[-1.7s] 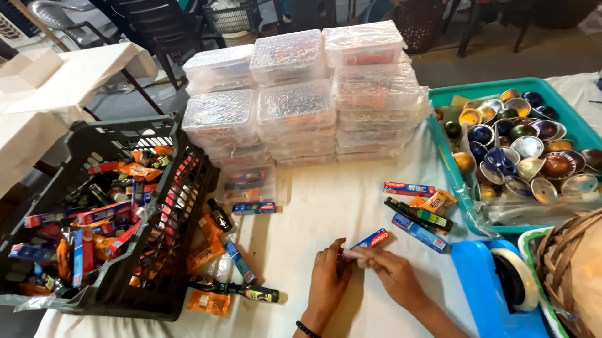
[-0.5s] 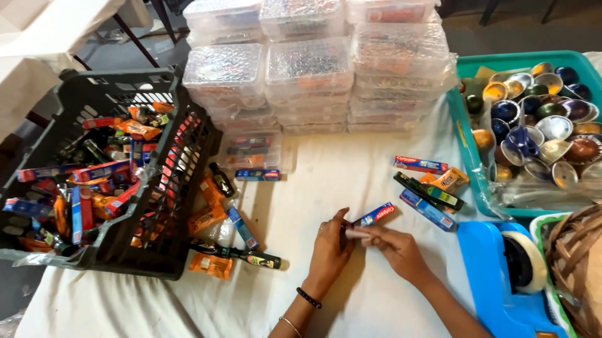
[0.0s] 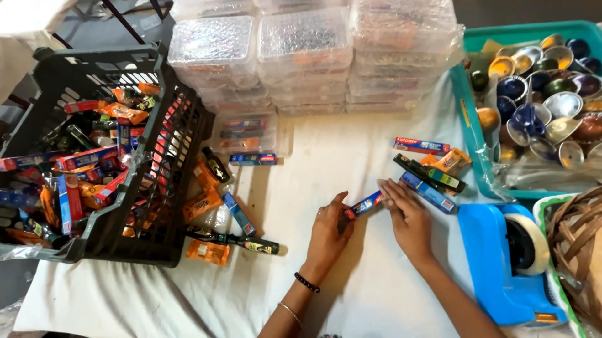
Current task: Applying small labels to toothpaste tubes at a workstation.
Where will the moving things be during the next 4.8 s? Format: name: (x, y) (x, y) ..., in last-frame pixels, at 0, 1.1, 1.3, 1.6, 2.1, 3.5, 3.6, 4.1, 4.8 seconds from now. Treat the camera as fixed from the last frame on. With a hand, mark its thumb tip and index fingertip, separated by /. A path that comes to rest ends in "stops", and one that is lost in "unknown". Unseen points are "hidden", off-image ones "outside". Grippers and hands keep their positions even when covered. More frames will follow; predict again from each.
blue and red Colgate toothpaste box: (366, 204) (371, 202) (370, 202) (366, 205) (368, 203) (370, 206) (370, 207) (369, 207) (380, 202)
small pinkish-brown cloth: (387, 191) (359, 218) (366, 211) (387, 194) (367, 203) (387, 191) (386, 193) (373, 199) (358, 220)
right hand: (389, 198)/(383, 183) (371, 227)/(352, 224) (381, 219)/(364, 213) (392, 204)/(383, 186) (372, 218)/(359, 205) (395, 201)/(393, 185) (392, 203)/(386, 186) (383, 214)/(371, 196) (370, 237)/(354, 230)

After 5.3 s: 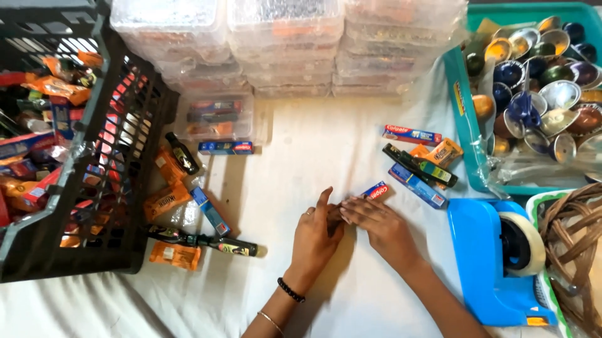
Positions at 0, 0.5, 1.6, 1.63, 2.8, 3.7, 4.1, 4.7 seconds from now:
blue and red Colgate toothpaste box: (367, 198) (360, 207) (402, 150) (406, 148) (418, 134) (409, 116) (397, 113) (406, 109)
small pinkish-brown cloth: (347, 209) (365, 192) (353, 205) (352, 206) (353, 194) (349, 199) stops
blue and red Colgate toothpaste box: (412, 134) (412, 134) (412, 134) (412, 134) (404, 122) (400, 107) (389, 104) (395, 102)
left hand: (340, 225)/(330, 187) (341, 222)/(327, 184) (365, 160)/(354, 131) (372, 157)/(362, 128) (425, 181)/(440, 153) (370, 107)/(367, 89) (348, 102)/(359, 98) (371, 102)/(362, 100)
right hand: (365, 219)/(343, 208) (385, 206)/(362, 187) (372, 221)/(348, 203) (373, 222)/(349, 204) (352, 211)/(344, 200) (353, 214)/(345, 202) (355, 213)/(346, 200) (358, 220)/(348, 207)

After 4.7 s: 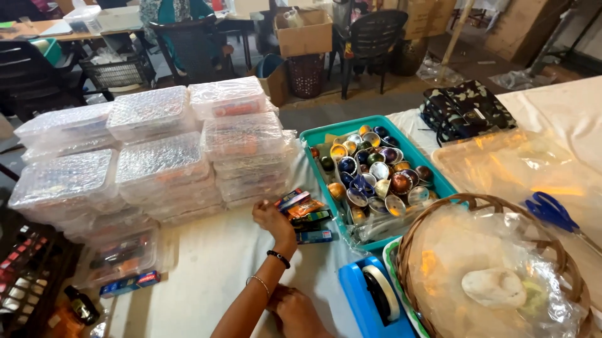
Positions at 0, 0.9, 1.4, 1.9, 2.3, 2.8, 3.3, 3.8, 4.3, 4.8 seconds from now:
blue and red Colgate toothpaste box: (130, 284) (130, 284) (134, 275) (241, 270) (262, 281) (268, 288) (272, 283) (265, 288) (264, 288) (266, 283)
small pinkish-brown cloth: (261, 294) (255, 300) (259, 296) (259, 295) (271, 274) (264, 282) (252, 299) (270, 272) stops
left hand: (267, 202)/(261, 201) (177, 267)/(156, 243) (161, 276)/(109, 279) (221, 290)/(210, 278) (250, 311)/(245, 287) (258, 316)/(248, 289) (254, 318)/(242, 282) (257, 313)/(245, 291) (244, 304)/(243, 297) (249, 306)/(243, 296)
right hand: (278, 315)/(265, 303) (277, 307)/(258, 297) (279, 300)/(263, 294) (280, 301)/(263, 292) (288, 286)/(277, 269) (267, 303)/(260, 281) (265, 318)/(248, 307) (281, 286)/(268, 272) (276, 290)/(268, 270) (276, 297)/(264, 271)

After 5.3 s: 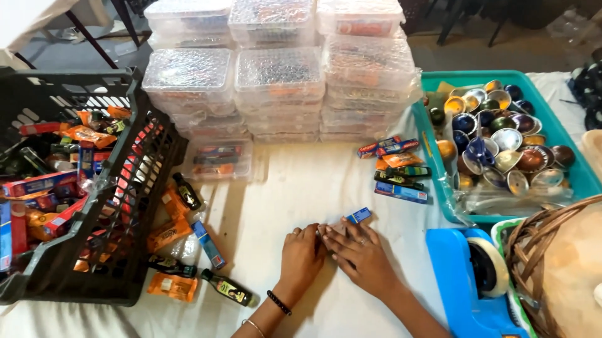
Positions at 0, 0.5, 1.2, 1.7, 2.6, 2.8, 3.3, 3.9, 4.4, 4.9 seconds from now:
blue and red Colgate toothpaste box: (346, 223) (345, 227) (350, 228) (345, 229) (344, 229) (345, 228) (339, 235) (345, 235) (350, 225) (343, 229)
small pinkish-brown cloth: (327, 232) (357, 207) (339, 227) (356, 214) (368, 210) (367, 209) (344, 223) (352, 224) (383, 207) (357, 214)
left hand: (321, 242)/(318, 228) (333, 246)/(326, 235) (333, 247)/(328, 234) (333, 247)/(328, 235) (331, 245)/(324, 235) (329, 241)/(323, 242) (331, 249)/(326, 234) (333, 250)/(326, 239) (324, 243)/(326, 238) (331, 242)/(329, 220)
right hand: (336, 256)/(326, 237) (358, 230)/(356, 208) (343, 240)/(338, 219) (357, 228)/(352, 208) (379, 228)/(363, 205) (376, 225)/(365, 206) (346, 242)/(336, 223) (370, 234)/(340, 224) (388, 220)/(383, 200) (361, 229)/(355, 210)

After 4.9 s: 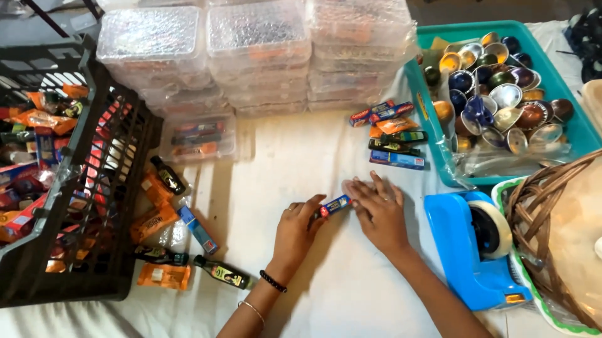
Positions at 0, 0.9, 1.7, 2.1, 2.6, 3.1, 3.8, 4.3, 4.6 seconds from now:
blue and red Colgate toothpaste box: (337, 205) (345, 201) (338, 195) (353, 157) (398, 120) stops
blue and red Colgate toothpaste box: (198, 230) (198, 230) (198, 230) (198, 230) (198, 230) (198, 230) (182, 224) (211, 205) (182, 203)
small pinkish-brown cloth: (351, 189) (340, 221) (357, 180) (356, 179) (357, 173) (360, 174) (354, 184) stops
left hand: (325, 220)/(322, 197) (322, 224)/(315, 183) (320, 214)/(310, 198) (330, 173)/(319, 159) (379, 127)/(374, 110) (363, 146)/(366, 124) (218, 223)/(204, 204) (219, 212)/(214, 184) (208, 204)/(202, 187)
right hand: (356, 204)/(349, 185) (352, 207)/(352, 180) (364, 195)/(360, 170) (359, 191)/(358, 174) (359, 194)/(358, 174) (360, 195)/(360, 176) (358, 193)/(357, 178) (358, 195)/(356, 180) (357, 197)/(353, 181)

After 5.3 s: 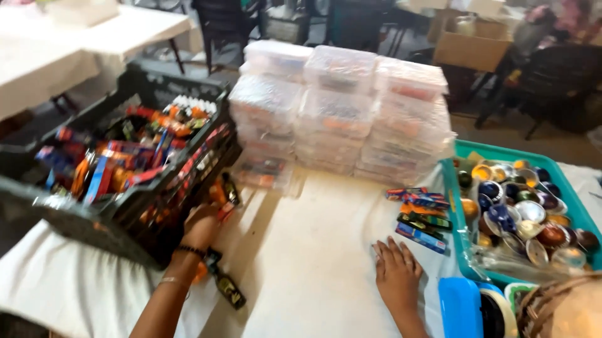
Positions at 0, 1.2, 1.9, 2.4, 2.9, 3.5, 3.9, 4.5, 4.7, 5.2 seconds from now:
orange soap packet: (222, 213) (362, 260) (363, 259) (371, 252) (363, 259) (367, 256) (367, 255) (365, 252) stops
small pinkish-brown cloth: (377, 249) (382, 254) (375, 244) (351, 253) (371, 244) (381, 247) (381, 247) (391, 248) (389, 241) (355, 249)
left hand: (218, 216)/(218, 212) (349, 259)/(356, 235) (349, 291)/(357, 264) (346, 291)/(349, 275) (349, 289)/(357, 270) (348, 288)/(357, 269) (347, 288)/(357, 267) (344, 286)/(342, 277) (344, 286)/(341, 279) (346, 287)/(343, 275)
right hand: (380, 259)/(380, 244) (381, 267)/(384, 249) (377, 256)/(376, 236) (352, 269)/(345, 250) (374, 260)/(372, 239) (380, 259)/(381, 242) (380, 260)/(381, 243) (395, 257)/(392, 243) (388, 256)/(386, 237) (355, 274)/(349, 249)

